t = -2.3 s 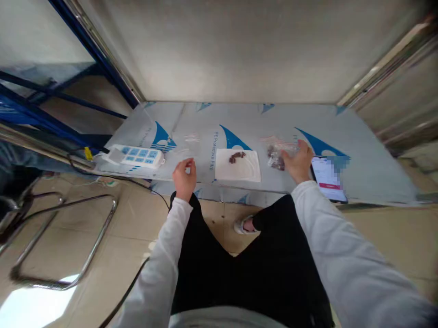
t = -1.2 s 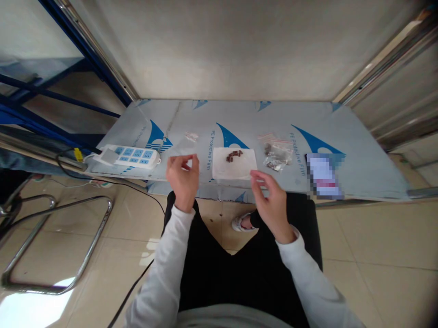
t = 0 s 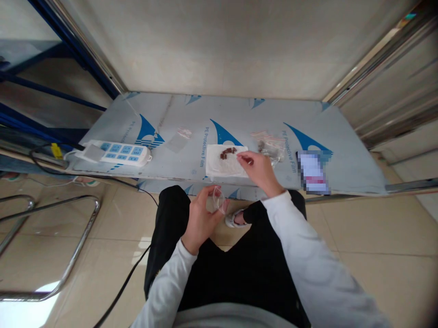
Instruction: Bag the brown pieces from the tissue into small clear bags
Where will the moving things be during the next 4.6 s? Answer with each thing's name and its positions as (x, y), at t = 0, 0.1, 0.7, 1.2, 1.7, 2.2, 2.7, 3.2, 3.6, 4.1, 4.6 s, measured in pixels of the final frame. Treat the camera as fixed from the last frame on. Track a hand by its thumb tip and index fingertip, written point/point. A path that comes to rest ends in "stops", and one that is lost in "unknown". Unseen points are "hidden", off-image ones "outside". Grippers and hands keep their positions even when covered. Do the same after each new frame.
small clear zip bag: (217, 201) (216, 204) (217, 206) (222, 197) (230, 201) (224, 201) (227, 204) (230, 207) (230, 212) (214, 202) (211, 200)
pinch of brown pieces: (233, 150) (233, 150) (233, 152) (225, 196) hidden hidden hidden hidden hidden hidden hidden
left hand: (226, 201)/(220, 192) (226, 203)/(220, 192) (225, 205)/(221, 195) (234, 197)/(229, 183) (228, 196)/(232, 190) (234, 196)/(230, 190) (241, 210)/(233, 194) (244, 224)/(237, 189) (246, 222)/(240, 189) (229, 204)/(220, 187) (227, 202)/(217, 179)
right hand: (237, 160)/(234, 159) (239, 152)/(233, 149) (236, 152)/(231, 154) (229, 198)/(226, 204) (226, 197)/(223, 196) (225, 196)/(218, 194) (233, 212)/(229, 215) (247, 207)/(236, 212) (253, 216)/(239, 222) (240, 169)/(234, 166) (231, 154)/(227, 154)

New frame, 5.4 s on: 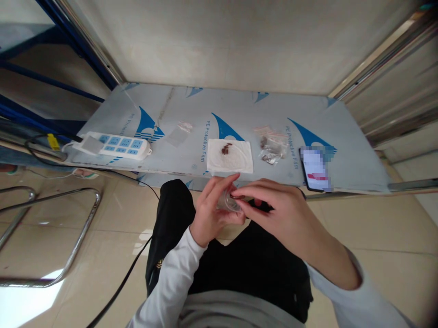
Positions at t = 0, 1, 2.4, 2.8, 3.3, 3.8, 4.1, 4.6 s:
small clear zip bag: (230, 202) (226, 184) (220, 179) (225, 193) (232, 195) (235, 205) (233, 208) (232, 203)
pinch of brown pieces: (232, 195) (214, 198) hidden hidden hidden hidden hidden hidden
left hand: (249, 206)/(242, 176) (247, 211)/(223, 162) (209, 182)/(211, 181) (219, 189)/(221, 187) (222, 197)/(219, 181) (227, 198)/(228, 194) (222, 196)/(223, 197) (221, 196)/(221, 197)
right hand: (239, 201)/(230, 201) (240, 182)/(235, 181) (228, 167)/(223, 164) (234, 190)/(227, 193) (256, 200)/(245, 199) (253, 206)/(242, 207) (249, 205)/(245, 202) (247, 203)/(248, 189)

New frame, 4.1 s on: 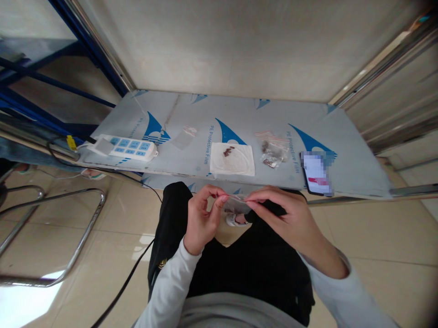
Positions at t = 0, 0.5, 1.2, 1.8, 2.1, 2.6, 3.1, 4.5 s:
left hand: (225, 196)/(226, 197) (223, 195)/(224, 197) (223, 196)/(223, 197) (224, 196)/(225, 196) (228, 197)/(228, 195) (229, 199)/(229, 199) (230, 198)/(229, 200) (240, 209)/(237, 204)
right hand: (251, 204)/(247, 202) (249, 203)/(250, 190) (253, 198)/(254, 194) (246, 201)/(247, 188) (236, 198)/(234, 194) (231, 199)/(231, 196) (237, 201)/(234, 199) (244, 207)/(244, 207)

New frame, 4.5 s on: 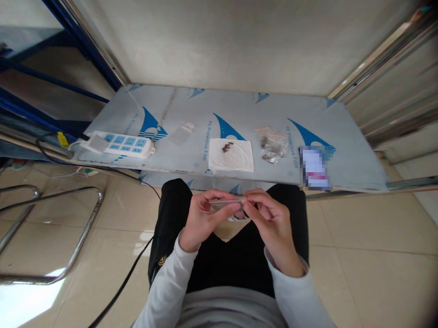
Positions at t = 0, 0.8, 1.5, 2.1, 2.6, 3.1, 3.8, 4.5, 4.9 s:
small clear zip bag: (229, 206) (238, 199) (275, 146) (273, 149) stops
small clear zip bag: hidden hidden (183, 133) (183, 133) (219, 184) (235, 195) (232, 201) (218, 205) (216, 209)
left hand: (239, 205)/(236, 200) (234, 197)/(238, 196) (206, 172)/(209, 169) (183, 138)/(183, 138) (216, 187)/(216, 182) (229, 200)/(226, 198) (226, 210)/(228, 208) (228, 212)/(224, 193) (227, 217)/(223, 198)
right hand: (243, 203)/(243, 203) (244, 197)/(243, 193) (284, 130)/(287, 130) (285, 150)/(291, 141) (225, 179)/(223, 177) (234, 220)/(226, 208) (231, 205)/(227, 203) (239, 160)/(233, 160) (232, 145)/(227, 146)

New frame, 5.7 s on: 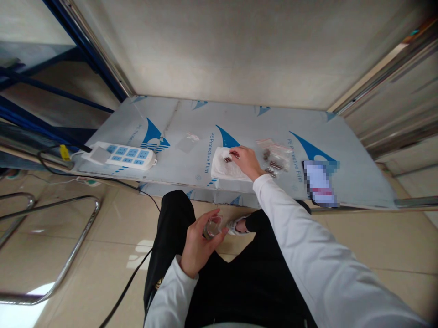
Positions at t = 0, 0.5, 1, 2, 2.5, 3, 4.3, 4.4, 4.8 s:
small clear zip bag: (212, 228) (209, 227) (209, 226) (211, 215) (234, 214) (222, 207) (232, 216) (234, 220) (238, 223)
pinch of brown pieces: (231, 157) (228, 160) (229, 161) (236, 155) (241, 212) hidden hidden hidden hidden
single brown piece: hidden hidden hidden (234, 164) (234, 164) (242, 172) hidden hidden hidden
left hand: (224, 228)/(219, 211) (222, 227)/(218, 211) (221, 226)/(216, 210) (223, 214)/(218, 199) (243, 216)/(244, 196) (234, 205)/(227, 189) (246, 227)/(236, 195) (240, 223)/(235, 200) (230, 224)/(232, 222)
right hand: (231, 155)/(227, 154) (229, 158)/(226, 158) (231, 162)/(227, 162) (236, 158)/(233, 156) (240, 215)/(237, 213) (245, 175)/(240, 174) (239, 220)/(236, 222) (243, 221)/(238, 226) (256, 227)/(250, 225)

